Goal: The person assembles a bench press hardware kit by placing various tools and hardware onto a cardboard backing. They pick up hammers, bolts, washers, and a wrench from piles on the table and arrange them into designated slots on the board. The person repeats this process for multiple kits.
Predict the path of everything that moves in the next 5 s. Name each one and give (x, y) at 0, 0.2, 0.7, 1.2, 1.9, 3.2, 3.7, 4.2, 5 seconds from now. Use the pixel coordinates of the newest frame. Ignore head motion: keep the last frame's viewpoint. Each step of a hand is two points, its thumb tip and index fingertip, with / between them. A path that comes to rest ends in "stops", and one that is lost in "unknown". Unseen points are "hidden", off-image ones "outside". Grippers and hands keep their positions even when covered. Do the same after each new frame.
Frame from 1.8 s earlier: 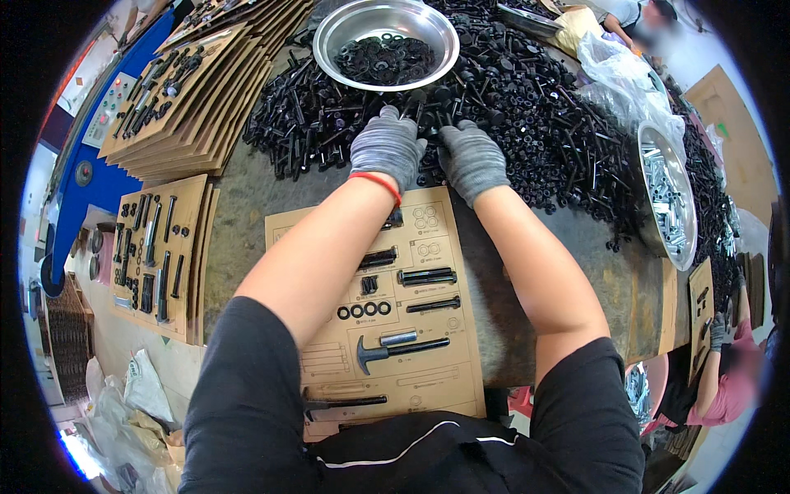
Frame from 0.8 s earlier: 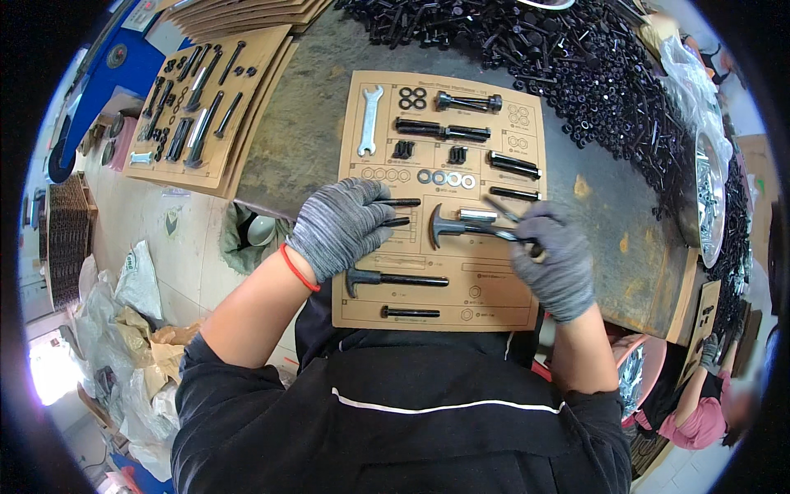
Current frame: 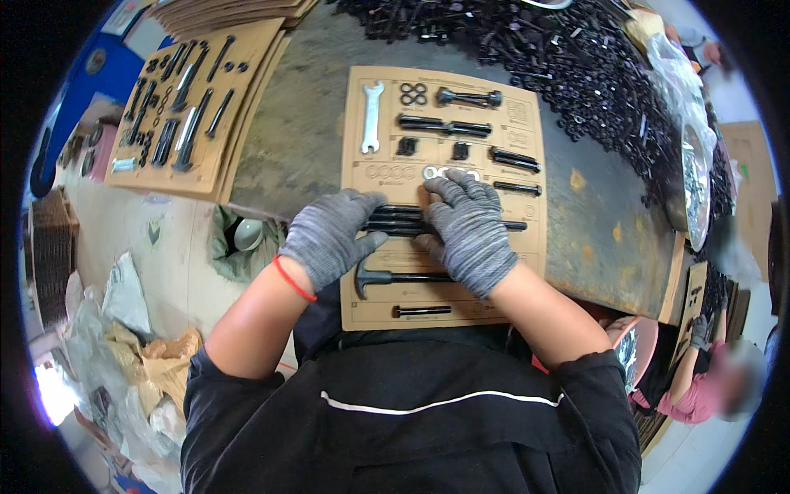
left hand: (379, 237)/(376, 203) (370, 237)/(371, 204) (326, 169)/(315, 137) (304, 159)/(293, 142) (327, 160)/(316, 136) (351, 159)/(338, 134) (334, 152)/(322, 135) (334, 135)/(324, 121) (570, 182)/(567, 164)
right hand: (423, 238)/(431, 214) (419, 239)/(432, 208) (632, 168)/(644, 168) (644, 169)/(648, 169) (683, 168)/(688, 168) (516, 263)/(515, 252) (545, 125)/(577, 113) (566, 180)/(577, 154) (574, 195)/(580, 179)

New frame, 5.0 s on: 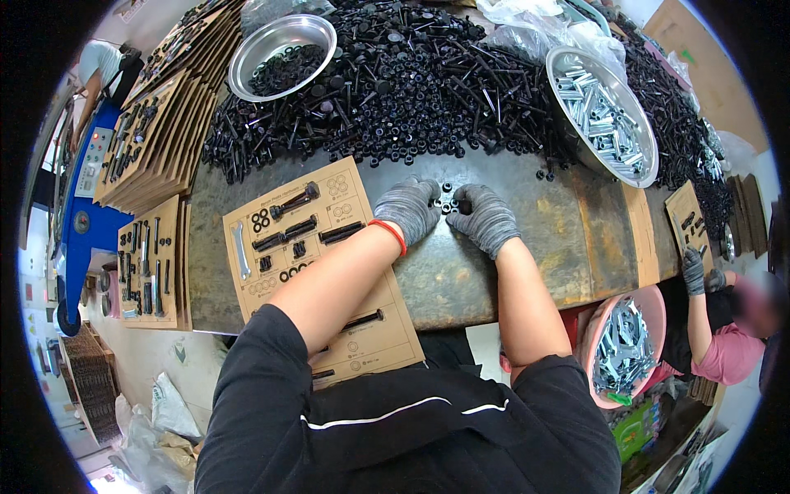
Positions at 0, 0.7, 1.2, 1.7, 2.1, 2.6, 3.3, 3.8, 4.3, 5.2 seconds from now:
pair of black nuts: hidden (428, 214) (395, 201) (358, 187) (338, 184) stops
pair of black nuts: hidden (454, 213) (455, 213) (446, 193) (344, 182) stops
pair of black nuts: hidden hidden hidden hidden hidden hidden hidden (402, 221) (255, 290) (255, 288)
pair of black nuts: hidden hidden hidden hidden hidden (449, 189) (448, 199) (443, 201) (306, 258) (269, 283)
left hand: (436, 212)/(430, 195) (422, 224)/(424, 194) (441, 225)/(431, 207) (363, 197)/(350, 173) (338, 197)/(330, 173) (412, 184)/(404, 160) (406, 173)/(392, 149) (405, 225)/(399, 216) (263, 296)/(260, 285) (241, 286)/(235, 279)
right hand: (451, 220)/(458, 199) (457, 223)/(457, 202) (459, 222)/(462, 204) (448, 209)/(454, 191) (352, 194)/(356, 181) (454, 198)/(449, 186) (444, 209)/(446, 198) (444, 206)/(443, 196) (319, 257)/(314, 244) (452, 164)/(467, 149)

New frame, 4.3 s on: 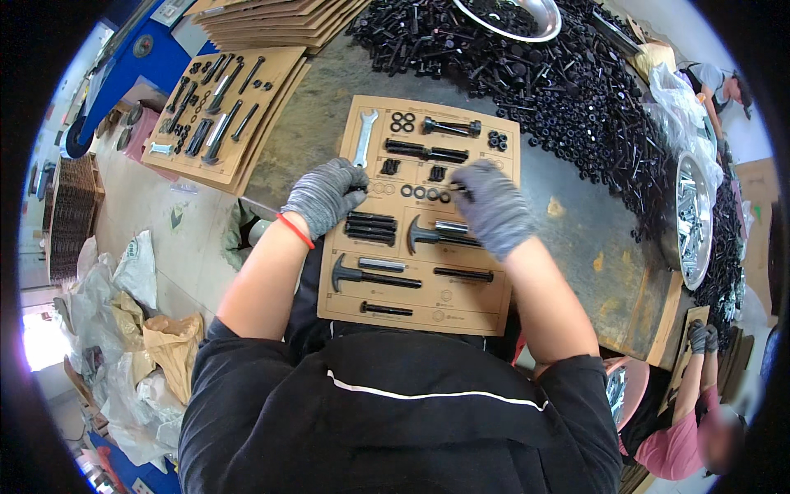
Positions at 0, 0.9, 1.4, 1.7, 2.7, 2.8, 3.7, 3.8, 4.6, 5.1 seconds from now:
pair of black nuts: (457, 188) (384, 188) stops
pair of black lock nuts: hidden hidden hidden hidden hidden (592, 191) (497, 168) stops
left hand: (361, 198)/(361, 185) (332, 175)/(328, 164) (322, 173)/(319, 166) (320, 171)/(317, 165) (327, 177)/(324, 169) stops
right hand: (455, 193)/(456, 177) (578, 183)/(593, 179) (592, 183)/(597, 181) (595, 182)/(602, 184) (594, 192)/(603, 193) (588, 190)/(594, 186) (507, 155)/(516, 150) (527, 149)/(535, 143) (547, 161)/(552, 146) (557, 173)/(564, 168)

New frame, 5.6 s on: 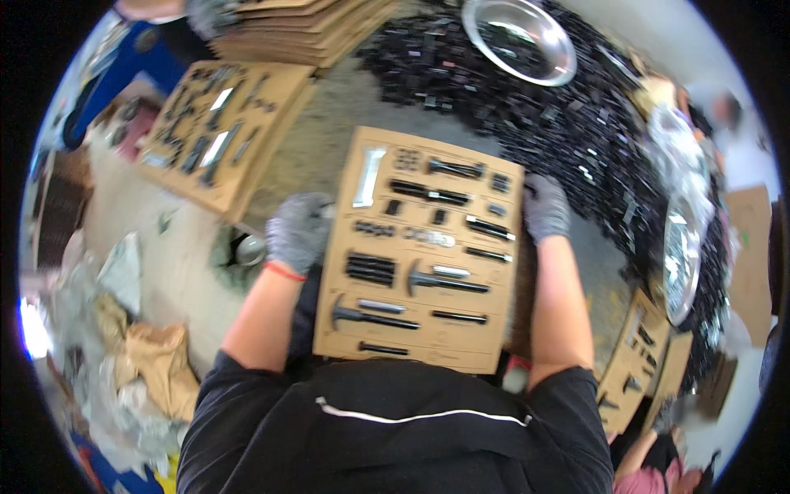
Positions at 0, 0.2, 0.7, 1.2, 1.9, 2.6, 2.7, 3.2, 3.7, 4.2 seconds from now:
cardboard hardware kit board: (420, 251) (420, 251) (420, 251) (420, 251) (420, 251) (422, 250) (423, 251) (400, 253) (384, 274) (327, 217)
black hex nut: hidden hidden hidden (465, 325) (441, 330) (207, 201) stops
black hex nut: hidden hidden hidden hidden (433, 350) (191, 195) stops
left hand: (328, 211)/(325, 201) (336, 207)/(332, 198) (328, 200)/(324, 192) (326, 196)/(321, 188) (327, 200)/(322, 191) (316, 309)/(323, 305) (326, 331)/(331, 329) (288, 297)/(305, 290) (290, 337)/(302, 321) (209, 223)/(221, 214)
right hand: (528, 192)/(526, 181) (541, 226)/(544, 216) (495, 279)/(499, 266) (466, 333)/(470, 321) (439, 353)/(447, 338) (520, 180)/(521, 170) (508, 167)/(508, 163) (515, 194)/(529, 198) (505, 305)/(518, 304) (415, 171)/(435, 165)

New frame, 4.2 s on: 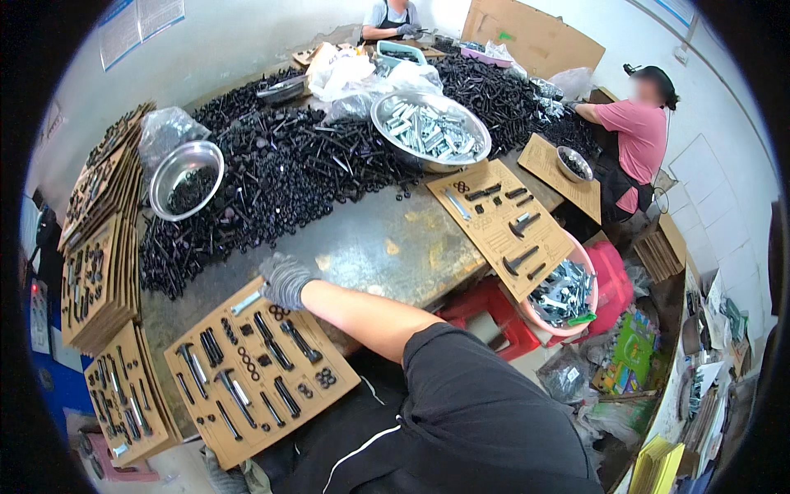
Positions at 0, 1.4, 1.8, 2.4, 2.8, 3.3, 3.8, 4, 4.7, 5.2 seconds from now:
cardboard hardware kit board: (257, 368) (230, 380) (223, 373) (226, 375) (149, 380) stops
cardboard hardware kit board: (501, 225) (501, 225) (501, 225) (501, 225) (501, 225) (501, 225) (501, 225) (546, 196) (490, 264) (375, 314)
left hand: (211, 449)/(212, 439) (224, 460)/(211, 443) (220, 459)/(201, 445) (222, 457)/(201, 443) (215, 469)/(211, 467) (311, 358)/(310, 359) (428, 328)/(425, 329) (440, 316)/(437, 316) (416, 320)/(413, 320) (403, 388)/(404, 385)
right hand: (264, 291)/(270, 276) (228, 263)/(230, 263) (214, 271)/(220, 269) (219, 286)/(219, 271) (253, 281)/(247, 267) (420, 228)/(420, 218) (552, 267)/(553, 258) (541, 266)/(535, 257) (543, 335)/(526, 321) (471, 352)/(450, 343)

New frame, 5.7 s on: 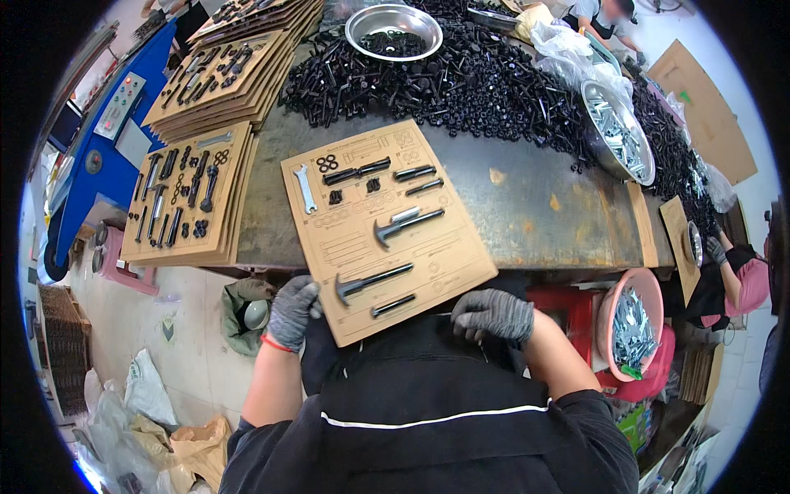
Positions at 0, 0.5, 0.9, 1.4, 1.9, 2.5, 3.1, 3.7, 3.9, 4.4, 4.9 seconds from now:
black knob-head bolt: hidden hidden (458, 65) (351, 152) (360, 147) stops
black knob-head bolt: hidden hidden hidden hidden (431, 68) (397, 127) (373, 142) stops
black bolt: hidden hidden hidden hidden hidden hidden hidden (468, 68) (454, 92) (467, 78) hidden
left hand: (316, 283)/(323, 287) (270, 221)/(269, 225) (280, 216)/(274, 220) (283, 213)/(278, 216) (281, 217)/(276, 221) (332, 154)/(326, 138) (323, 166)/(315, 146) (278, 183)/(277, 181) (276, 187)/(275, 184) (278, 188)/(277, 187) (271, 195)/(270, 195)
right hand: (459, 321)/(454, 322) (463, 95)/(479, 82) (448, 72)/(455, 62) (348, 165)/(349, 150) (431, 75)/(437, 62) (406, 138)/(405, 127) (428, 105)/(427, 92) (473, 69)/(475, 70) (465, 97)/(462, 89) (471, 76)/(473, 90) (435, 80)/(447, 81)

